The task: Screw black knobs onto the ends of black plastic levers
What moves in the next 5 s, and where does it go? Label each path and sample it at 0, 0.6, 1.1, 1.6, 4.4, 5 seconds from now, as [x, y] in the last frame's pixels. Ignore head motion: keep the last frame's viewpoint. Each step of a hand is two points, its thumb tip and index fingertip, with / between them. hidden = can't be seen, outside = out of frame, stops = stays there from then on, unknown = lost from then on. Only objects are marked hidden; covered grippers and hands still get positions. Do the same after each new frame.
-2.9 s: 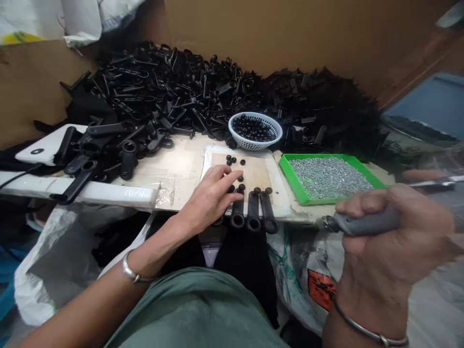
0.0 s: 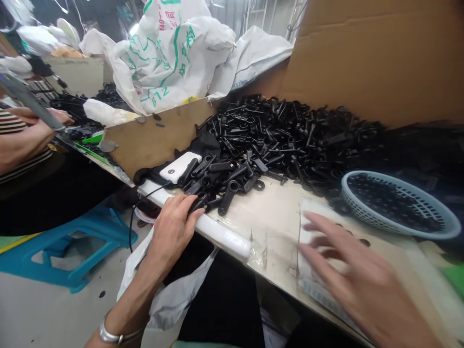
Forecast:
black plastic lever: hidden [274, 214] [439, 328] outside outside outside
black plastic lever: [197, 204] [241, 231] [327, 274] [337, 291] [409, 315] [409, 315]
left hand: [201, 207]/[201, 198] [239, 235]/[245, 224] [322, 281]/[340, 276] [311, 278]/[346, 282] [281, 242]/[274, 242] [278, 257]/[285, 257]

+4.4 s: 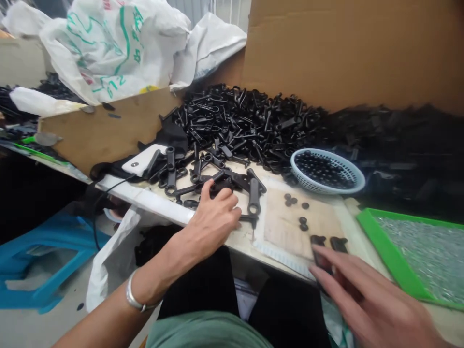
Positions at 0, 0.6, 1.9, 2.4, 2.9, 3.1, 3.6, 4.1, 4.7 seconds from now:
black plastic lever: [339, 247] [339, 247] [339, 247] [339, 247] [339, 247] [339, 247] [358, 254] [352, 250] [347, 250]
black plastic lever: [254, 195] [255, 188] [297, 260] [297, 253] [300, 243] [302, 244] [310, 239] stops
black plastic lever: [243, 218] [241, 218] [285, 238] [277, 235] [278, 232] [278, 233] [276, 243] stops
small black knob: [305, 205] [305, 205] [305, 205] [305, 205] [305, 205] [305, 205] [352, 216] [361, 242] [351, 241]
left hand: [237, 215]/[232, 216] [228, 225]/[235, 224] [288, 258]/[289, 251] [274, 264]/[281, 255] [287, 273]/[300, 262] [298, 277]/[302, 263] [372, 328]/[368, 296] [354, 297]/[363, 291] [350, 306]/[367, 291]

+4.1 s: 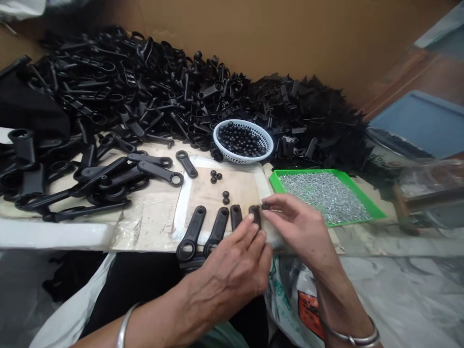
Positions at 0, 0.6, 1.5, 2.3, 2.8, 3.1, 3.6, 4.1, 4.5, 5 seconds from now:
black plastic lever: [255, 217] [254, 217] [252, 219] [251, 237] stops
small black knob: [265, 206] [259, 207] [255, 208] [228, 179] stops
small black knob: [225, 194] [225, 194] [225, 194] [230, 198] [247, 207] [247, 203] [253, 200] [240, 205] [239, 205] [237, 207]
left hand: [258, 255]/[266, 246] [257, 263]/[269, 245] [259, 258]/[264, 246] [238, 252]/[248, 238] stops
right hand: [265, 210]/[265, 203] [261, 210]/[260, 203] [260, 212]/[259, 209] [233, 199]/[229, 199] [250, 209]/[245, 204] [249, 207]/[244, 200] [249, 204]/[249, 195] [243, 208]/[240, 201] [241, 207]/[237, 203] [238, 209]/[237, 210]

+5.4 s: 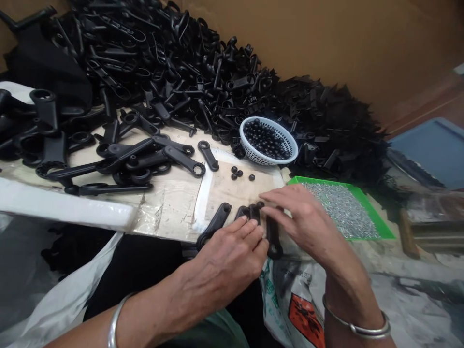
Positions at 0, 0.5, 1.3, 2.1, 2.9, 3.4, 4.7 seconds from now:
black plastic lever: [254, 213] [255, 214] [255, 239] stops
black plastic lever: [242, 213] [242, 213] [240, 214] [240, 214] [238, 214] [239, 213] [231, 237]
small black knob: [252, 177] [252, 177] [264, 185] [247, 205] stops
small black knob: [240, 173] [240, 173] [240, 173] [240, 173] [240, 173] [240, 173] [242, 188]
left hand: [258, 249]/[266, 245] [257, 254]/[266, 244] [235, 250]/[248, 233] [240, 249]/[243, 236] [240, 249]/[245, 238] [241, 250]/[246, 236] [221, 250]/[225, 232]
right hand: [266, 208]/[262, 200] [260, 206]/[255, 198] [265, 190]/[260, 179] [251, 208]/[246, 203] [250, 207]/[247, 204] [249, 207]/[252, 208] [244, 192]/[238, 185]

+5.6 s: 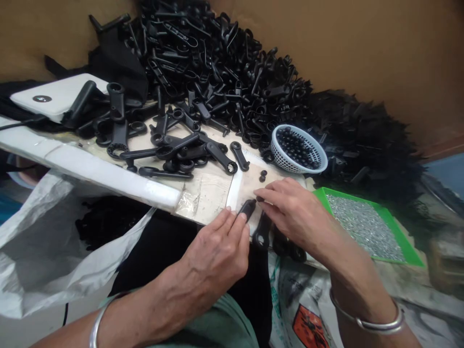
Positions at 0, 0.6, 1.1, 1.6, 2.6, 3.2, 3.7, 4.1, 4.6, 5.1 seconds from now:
black plastic lever: [296, 250] [296, 250] [296, 250] [296, 250] [305, 236] [303, 243] [301, 244] [300, 230] stops
black plastic lever: [280, 243] [280, 243] [280, 243] [280, 243] [296, 229] [317, 241] stops
black plastic lever: [262, 232] [262, 232] [262, 232] [262, 232] [262, 232] [274, 219] [273, 221] [268, 223] stops
small black knob: hidden hidden hidden hidden [291, 209] [296, 218] stops
left hand: [235, 246]/[250, 229] [239, 246]/[253, 228] [238, 248]/[253, 229] [241, 241]/[251, 226] [288, 255]/[293, 245] [268, 252]/[276, 243] [281, 264]/[289, 252] [286, 274]/[308, 258] [281, 267]/[305, 257] [336, 288]/[347, 268]
right hand: [265, 202]/[257, 201] [263, 205]/[261, 209] [269, 207]/[259, 210] [261, 207]/[256, 206] [303, 262]/[296, 243] [304, 270]/[299, 249] [303, 271]/[298, 247] outside [357, 238]/[352, 224] [356, 233]/[347, 233]

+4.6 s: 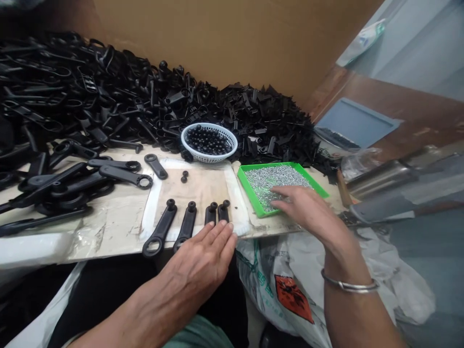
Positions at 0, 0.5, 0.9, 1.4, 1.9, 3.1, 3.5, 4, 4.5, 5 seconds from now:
handful of small silver screws: hidden [272, 195] [276, 186] [203, 245] [201, 242] [180, 276] [178, 271] [172, 274] [178, 272] [177, 270]
small silver screw: hidden hidden hidden hidden [198, 240] [221, 202] [214, 208] [214, 208] [214, 208] hidden
small silver screw: hidden hidden hidden hidden hidden hidden hidden [182, 254] [217, 220] [215, 204]
left hand: [222, 257]/[236, 237] [236, 257]/[242, 234] [209, 219]/[238, 222] [196, 216]/[223, 217] [182, 211]/[218, 212] [178, 245]/[208, 248] [175, 239]/[205, 240] [164, 234]/[203, 234] stops
right hand: [274, 200]/[271, 190] [273, 196]/[270, 198] [273, 189]/[270, 190] [219, 241]/[201, 239] [209, 237]/[208, 240] [229, 201]/[226, 201] [238, 207]/[233, 204] [195, 258]/[182, 254] [219, 223]/[217, 225] [217, 204]/[218, 204]

